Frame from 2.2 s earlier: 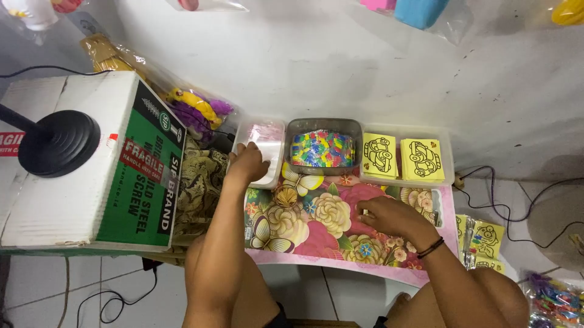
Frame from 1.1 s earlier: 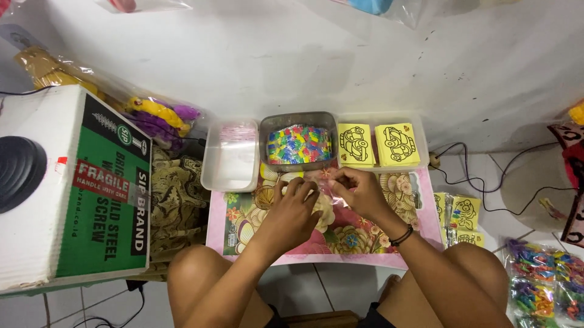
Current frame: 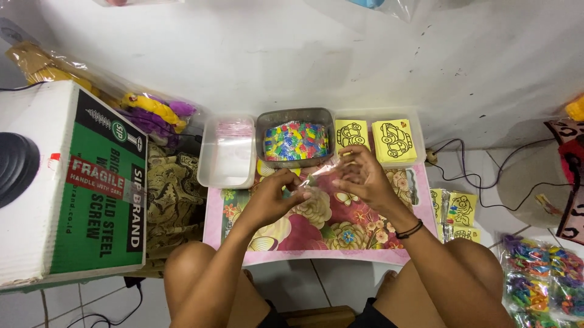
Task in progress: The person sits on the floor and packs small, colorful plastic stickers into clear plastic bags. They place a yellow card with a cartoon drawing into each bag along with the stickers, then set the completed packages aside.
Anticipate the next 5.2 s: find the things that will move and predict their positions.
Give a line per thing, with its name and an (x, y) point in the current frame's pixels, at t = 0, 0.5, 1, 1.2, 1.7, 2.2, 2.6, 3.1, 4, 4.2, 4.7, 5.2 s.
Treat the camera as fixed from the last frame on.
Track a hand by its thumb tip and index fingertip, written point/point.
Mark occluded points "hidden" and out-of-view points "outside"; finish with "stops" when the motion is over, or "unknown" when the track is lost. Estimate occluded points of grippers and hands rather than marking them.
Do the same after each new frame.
clear plastic bag: (319, 176) (320, 170) (313, 170) (314, 169) (310, 172) (310, 173) (307, 176) (304, 178) (311, 180) (310, 181) (321, 177) (323, 177)
yellow card with car drawing: (351, 136) (351, 136) (351, 136) (351, 136) (351, 136) (351, 136) (356, 141) (374, 124) (346, 154) (346, 158) (332, 173) (337, 170)
left hand: (306, 198)/(298, 193) (304, 189)/(302, 192) (300, 180)/(296, 184) (298, 177)/(296, 183) (293, 175)/(291, 180) (295, 178)/(292, 181) (293, 177)/(291, 181) (293, 177)/(293, 183) (299, 181)/(299, 188) (298, 182)/(298, 189) (300, 190)/(301, 192) (300, 182)/(300, 173)
right hand: (333, 184)/(341, 152) (330, 176)/(330, 177) (366, 157)/(361, 152) (366, 156)/(360, 150) (364, 158)/(355, 147) (361, 163)/(352, 148) (362, 160)/(355, 149) (398, 128)/(400, 117) (370, 150)/(373, 142) (370, 153)/(371, 145) (355, 165)/(353, 162) (356, 163)/(361, 148)

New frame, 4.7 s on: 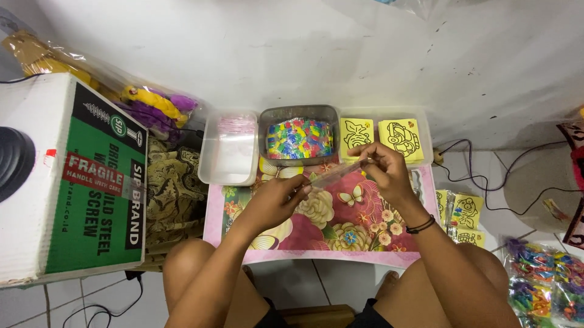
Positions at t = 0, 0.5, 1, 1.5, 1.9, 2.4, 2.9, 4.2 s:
clear plastic bag: (327, 177) (329, 176) (328, 164) (322, 162) (318, 168) stops
yellow card with car drawing: (338, 172) (343, 169) (342, 158) (336, 159) (328, 167) (326, 167) (323, 169) (312, 171)
left hand: (305, 190)/(306, 192) (305, 182)/(305, 172) (275, 152)/(293, 159) (296, 167)/(289, 153) (303, 179)/(296, 163) (307, 182)/(296, 166) (309, 182)/(298, 163) (309, 181)/(300, 163)
right hand: (361, 164)/(360, 162) (362, 163)/(368, 148) (359, 163)/(361, 162) (369, 162)/(353, 148) (344, 168)/(359, 148) (348, 167)/(353, 154) (352, 168)/(352, 161) (342, 171)/(339, 167)

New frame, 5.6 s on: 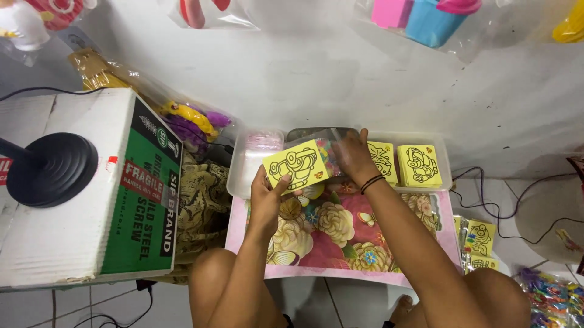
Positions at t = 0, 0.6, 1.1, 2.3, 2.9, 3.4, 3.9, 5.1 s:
clear plastic bag: (306, 163) (314, 166) (320, 170) (353, 192) (354, 196) (353, 200) (351, 197) (351, 194)
yellow card with car drawing: (296, 167) (303, 169) (309, 172) (345, 193) (346, 195) (347, 199) (344, 197) (342, 195)
strip of colorful stickers: hidden hidden (356, 154) (367, 179) (358, 187) (355, 190) (348, 189) (335, 186)
left hand: (287, 176)/(281, 165) (294, 178)/(290, 169) (300, 180)/(297, 170) (328, 188)/(333, 184) (327, 190)/(333, 183) (336, 198)/(334, 185) (337, 195)/(335, 184) (329, 191)/(333, 182)
right hand: (334, 147)/(338, 155) (343, 150)/(347, 154) (368, 148)/(367, 132) (377, 182)/(380, 172) (370, 189)/(374, 175) (360, 196)/(368, 197) (364, 193)/(361, 188) (364, 197)/(362, 181)

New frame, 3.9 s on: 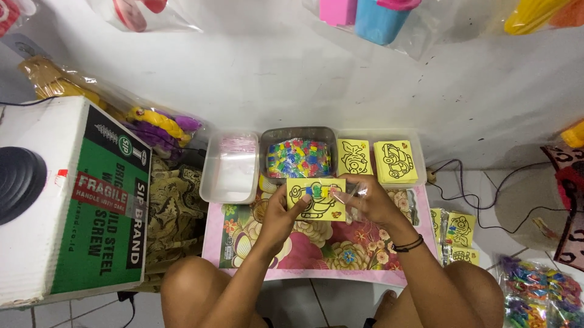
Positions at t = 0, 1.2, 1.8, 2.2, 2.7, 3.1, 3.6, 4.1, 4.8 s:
clear plastic bag: (324, 200) (325, 196) (325, 194) (324, 194) (309, 183) (272, 166) (267, 163) (270, 163) (289, 172)
yellow card with car drawing: (317, 200) (316, 197) (315, 194) (315, 194) (300, 184) (261, 168) (259, 165) (261, 165) (279, 175)
strip of colorful stickers: (321, 191) (309, 189) (309, 185) (309, 185) (293, 176) (254, 162) (250, 160) (252, 159) (271, 168)
left hand: (308, 199)/(307, 187) (301, 195)/(306, 185) (302, 193)/(306, 185) (301, 192)/(305, 183) (284, 184)/(288, 176) (246, 171)/(248, 164) (244, 169)/(243, 159) (245, 169)/(247, 159) (263, 176)/(267, 168)
right hand: (336, 194)/(334, 189) (338, 198)/(337, 182) (334, 193)/(333, 190) (331, 189)/(330, 188) (345, 173)/(338, 169) (321, 191)/(318, 188) (272, 211)/(270, 207) (270, 211)/(272, 208) (362, 151)/(362, 149)

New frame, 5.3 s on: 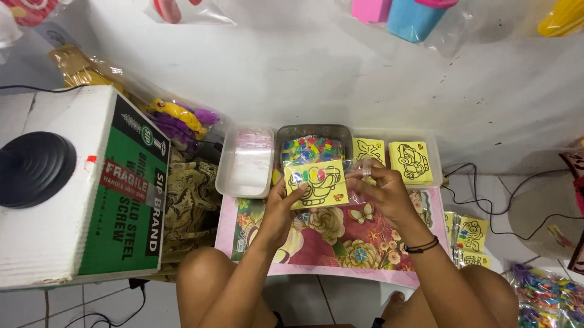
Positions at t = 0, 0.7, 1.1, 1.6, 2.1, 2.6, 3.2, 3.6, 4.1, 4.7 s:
clear plastic bag: (324, 183) (330, 189) (328, 190) (326, 188) (327, 189) (327, 189) (330, 187) (334, 192) (313, 173) (344, 175)
yellow card with car drawing: (316, 184) (321, 189) (319, 190) (317, 189) (318, 190) (317, 189) (321, 189) (326, 192) (307, 178) (341, 180)
strip of colorful stickers: (310, 176) (315, 181) (313, 182) (311, 182) (312, 182) (312, 182) (315, 182) (319, 185) (298, 176) (332, 192)
thin wooden stick: (351, 178) (341, 185) (333, 185) hidden hidden hidden hidden hidden hidden hidden
left hand: (305, 184)/(305, 176) (318, 199)/(311, 183) (314, 196)/(310, 183) (312, 194)/(307, 181) (312, 195)/(307, 183) (312, 196)/(306, 182) (318, 195)/(312, 182) (323, 197)/(315, 184) (306, 185)/(298, 179) (310, 181)/(304, 172)
right hand: (350, 180)/(348, 173) (344, 194)/(342, 185) (347, 193)/(343, 183) (374, 173)/(344, 183) (376, 173)/(337, 186) (365, 178)/(353, 186) (379, 170)/(371, 174) (388, 161)/(377, 158) (346, 186)/(342, 179) (364, 176)/(366, 175)

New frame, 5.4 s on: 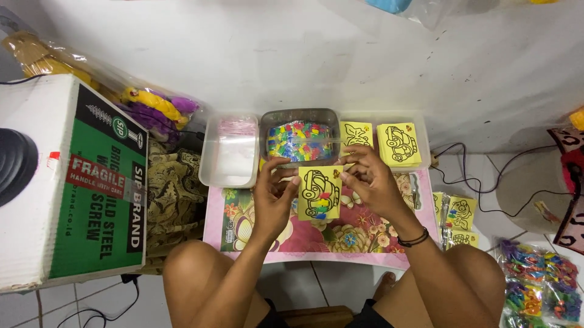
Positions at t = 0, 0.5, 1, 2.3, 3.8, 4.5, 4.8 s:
clear plastic bag: (319, 188) (324, 186) (319, 187) (328, 183) (489, 246) (464, 246) (468, 244)
yellow card with car drawing: (319, 192) (325, 191) (319, 190) (328, 183) (487, 244) (461, 245) (466, 244)
strip of colorful stickers: (322, 206) (327, 200) (321, 197) (333, 195) (478, 249) (460, 254) (465, 252)
left hand: (297, 179)/(288, 160) (304, 185)/(300, 159) (302, 186)/(303, 163) (301, 180)/(300, 171) (305, 192)/(307, 191) (310, 194)/(313, 193) (313, 193)/(315, 192)
right hand: (344, 176)/(345, 151) (341, 176)/(335, 157) (342, 178)/(337, 169) (346, 180)/(338, 171) (504, 251)/(513, 251) (477, 251)/(483, 246) (488, 235)/(493, 230)

